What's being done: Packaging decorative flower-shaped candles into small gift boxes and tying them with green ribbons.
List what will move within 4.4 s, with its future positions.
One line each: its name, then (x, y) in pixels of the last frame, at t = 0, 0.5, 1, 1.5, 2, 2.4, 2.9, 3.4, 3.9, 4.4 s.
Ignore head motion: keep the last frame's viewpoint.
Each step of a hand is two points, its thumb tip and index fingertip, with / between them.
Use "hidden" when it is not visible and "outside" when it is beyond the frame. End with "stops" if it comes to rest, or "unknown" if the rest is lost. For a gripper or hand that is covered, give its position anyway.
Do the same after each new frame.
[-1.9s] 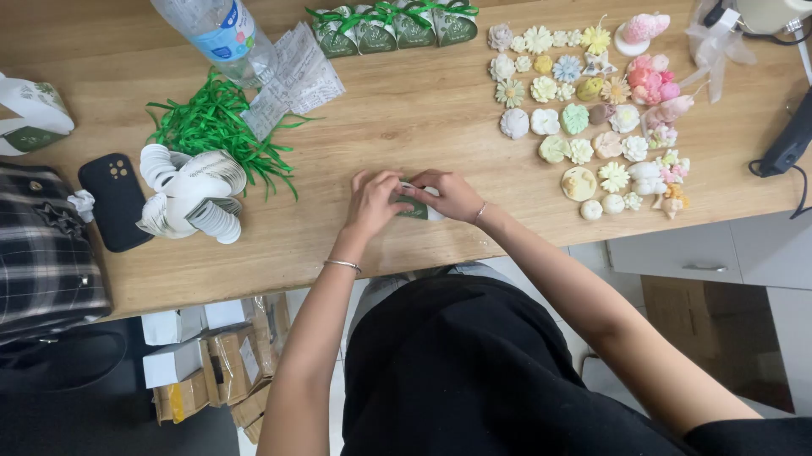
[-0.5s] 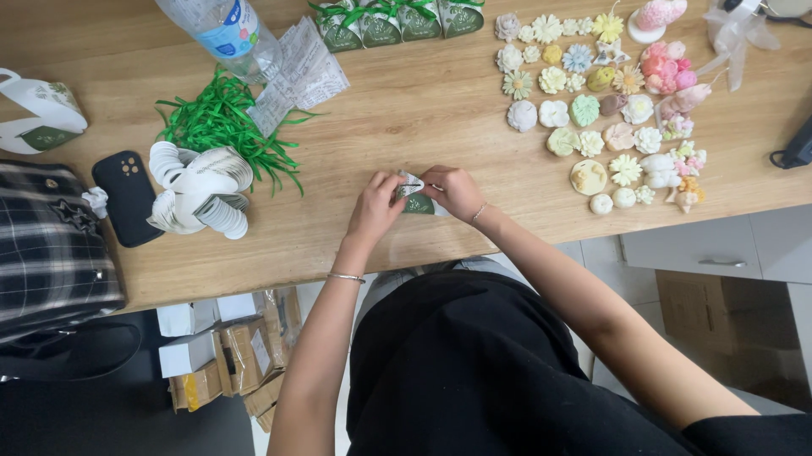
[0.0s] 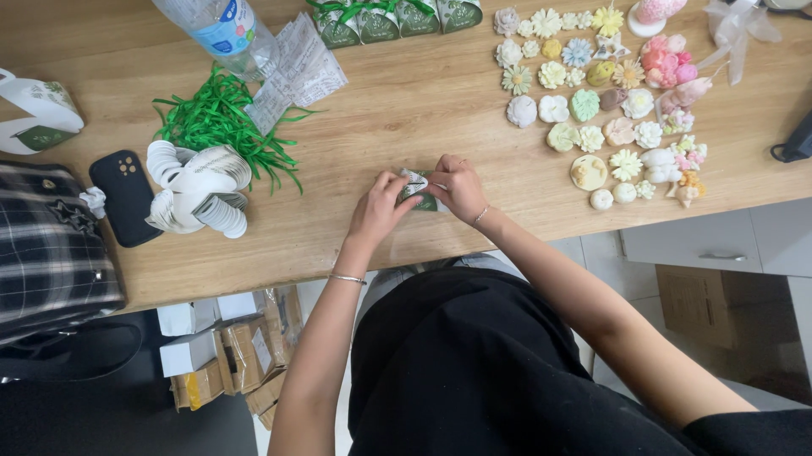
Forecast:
green and white gift box: (420, 193) (425, 195) (427, 190) (422, 192) (422, 193) (424, 193) (422, 195) (412, 194) (407, 194) (398, 188)
left hand: (416, 198)/(407, 179) (419, 188)/(414, 185) (413, 188)/(410, 181) (412, 193)/(413, 185) (415, 192)/(412, 186) (415, 191)/(412, 185) (412, 192)/(411, 185) (408, 197)/(404, 184) (406, 189)/(403, 190) (326, 184)/(306, 170)
right hand: (425, 190)/(426, 182) (425, 197)/(424, 176) (434, 199)/(438, 163) (428, 197)/(427, 177) (428, 194)/(428, 180) (431, 193)/(432, 186) (428, 194)/(430, 188) (413, 191)/(417, 187) (412, 194)/(415, 190) (413, 189)/(409, 185)

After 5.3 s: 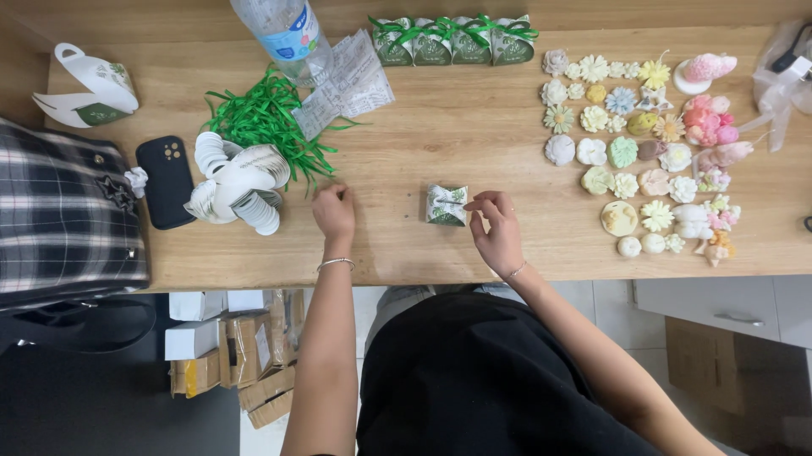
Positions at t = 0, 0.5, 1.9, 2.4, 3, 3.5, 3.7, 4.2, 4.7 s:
green and white gift box: (445, 205) (445, 205) (461, 201) (461, 203) (461, 203) (475, 202) stops
green ribbon: (332, 186) (412, 215) (469, 238) (462, 250) (483, 238) (464, 194) (464, 193) (473, 181) (470, 167)
left hand: (350, 190)/(345, 186) (451, 269)/(448, 259) (448, 202)/(457, 186) (451, 205)/(456, 193) (439, 193)/(432, 188) (425, 161)/(422, 161) (449, 174)/(438, 153) (457, 151)/(459, 154) (490, 155)/(482, 156)
right hand: (474, 214)/(468, 208) (447, 236)/(442, 228) (464, 199)/(457, 198) (461, 202)/(468, 201) (471, 206)/(472, 200) (515, 189)/(495, 184) (507, 195)/(490, 179) (508, 158)/(495, 165) (471, 190)/(471, 193)

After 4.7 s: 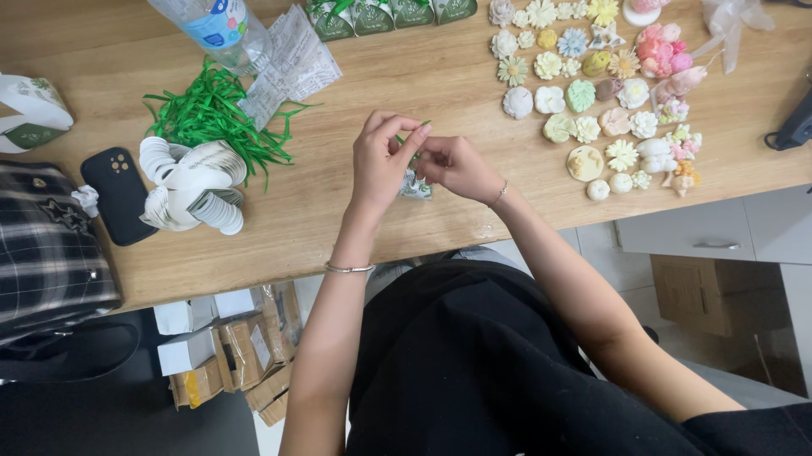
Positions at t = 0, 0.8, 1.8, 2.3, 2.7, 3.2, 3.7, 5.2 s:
green ribbon: (411, 143) (429, 141) (424, 164) (412, 176) (416, 181) (423, 188) (417, 180) (406, 171)
left hand: (426, 127)/(419, 130) (421, 159)/(422, 141) (418, 157)/(415, 159) (407, 157)/(414, 164) (409, 163)/(412, 171) (387, 224)/(383, 230) (357, 243)/(356, 250) (398, 181)/(392, 188)
right hand: (417, 166)/(419, 169) (428, 148)/(420, 163) (425, 166)/(422, 159) (423, 168)/(412, 164) (422, 180)/(415, 171) (468, 139)/(466, 145) (473, 113)/(470, 120) (429, 175)/(436, 171)

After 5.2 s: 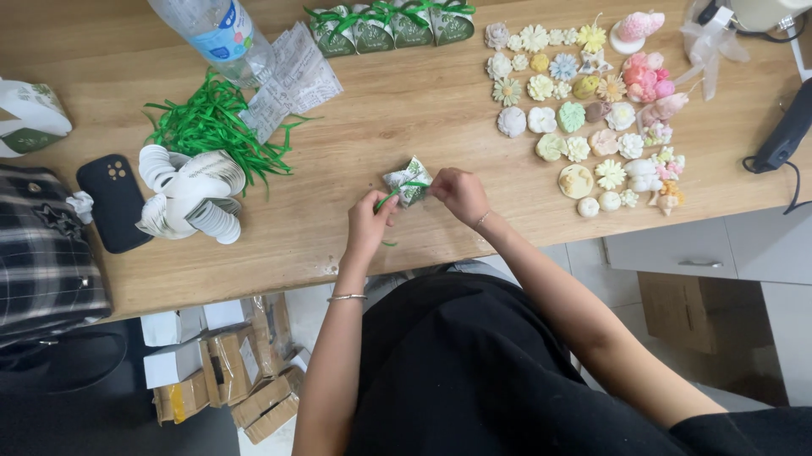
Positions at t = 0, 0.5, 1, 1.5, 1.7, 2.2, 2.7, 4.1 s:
left hand: (398, 197)/(392, 204) (405, 182)/(409, 179) (400, 192)/(394, 188) (402, 198)/(384, 192) (403, 198)/(386, 190) (405, 205)/(399, 199) (406, 202)/(402, 197) (389, 204)/(389, 209)
right hand: (429, 192)/(436, 189) (419, 184)/(416, 185) (413, 176)/(413, 179) (407, 190)/(400, 184) (408, 198)/(403, 191) (407, 201)/(406, 196) (412, 194)/(411, 185) (421, 180)/(427, 179)

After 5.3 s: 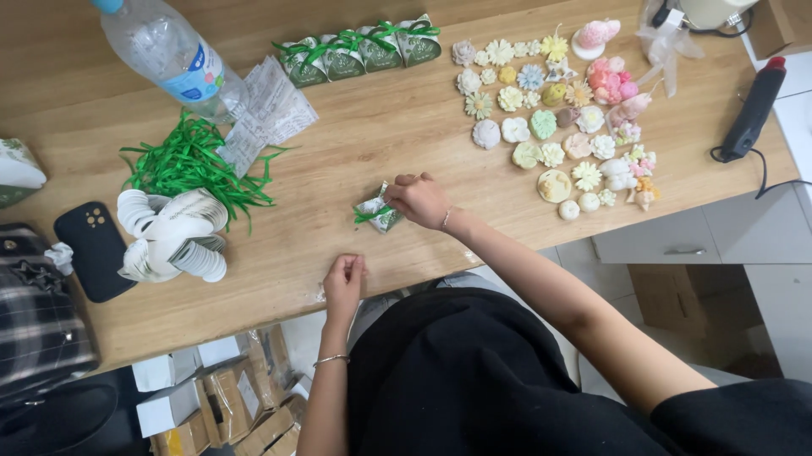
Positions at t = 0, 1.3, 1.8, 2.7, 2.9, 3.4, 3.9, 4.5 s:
green and white gift box: (378, 209) (341, 95) stops
green ribbon: (373, 213) (336, 89) stops
small clear printed plastic bag: (244, 143) (244, 143) (348, 169) (406, 229) (406, 230) (411, 203) (428, 226) (423, 245)
left hand: (360, 258)/(361, 264) (290, 192)/(281, 185) (343, 174)/(331, 169) (383, 239)/(365, 195) (425, 232)/(403, 188) (425, 212)/(427, 212) (475, 259)/(463, 231) (456, 265)/(404, 193)
right hand: (391, 204)/(390, 201) (329, 106)/(325, 88) (417, 191)/(416, 180) (430, 196)/(431, 199) (418, 220)/(420, 213) (431, 215)/(422, 205) (440, 225)/(432, 201) (433, 234)/(423, 229)

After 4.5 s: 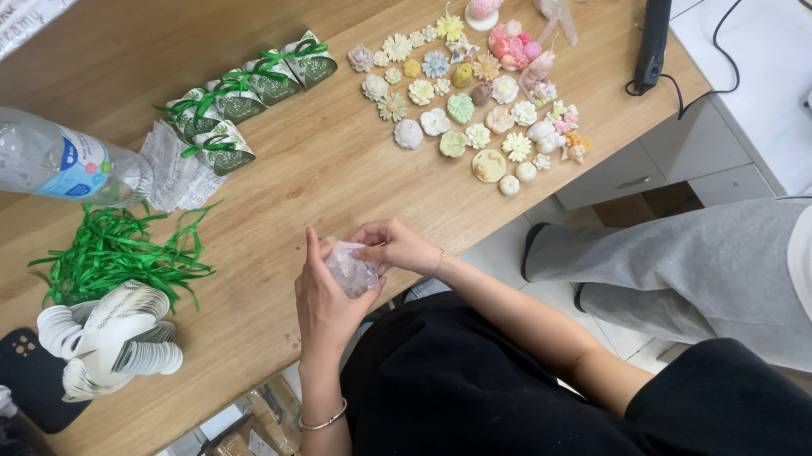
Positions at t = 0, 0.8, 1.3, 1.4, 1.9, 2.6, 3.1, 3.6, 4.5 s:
small clear printed plastic bag: (351, 267) (331, 281) (333, 283) (332, 284) (328, 286) (329, 287) (332, 290) stops
pale green flower candle: (454, 144) (458, 134) (395, 136) (382, 128) (364, 135) (374, 150) (378, 158) (367, 169) (350, 156)
left hand: (383, 281)/(305, 230) (359, 287)/(303, 253) (361, 290)/(307, 252) (361, 291)/(305, 254) (356, 292)/(300, 257) (358, 294)/(304, 260) stops
right hand: (357, 254)/(348, 251) (455, 153)/(462, 122) (388, 155)/(403, 120) (377, 152)/(390, 113) (392, 113)/(338, 121) (387, 107)/(329, 142) (379, 143)/(345, 149) (364, 164)/(335, 156) (374, 132)/(324, 148)

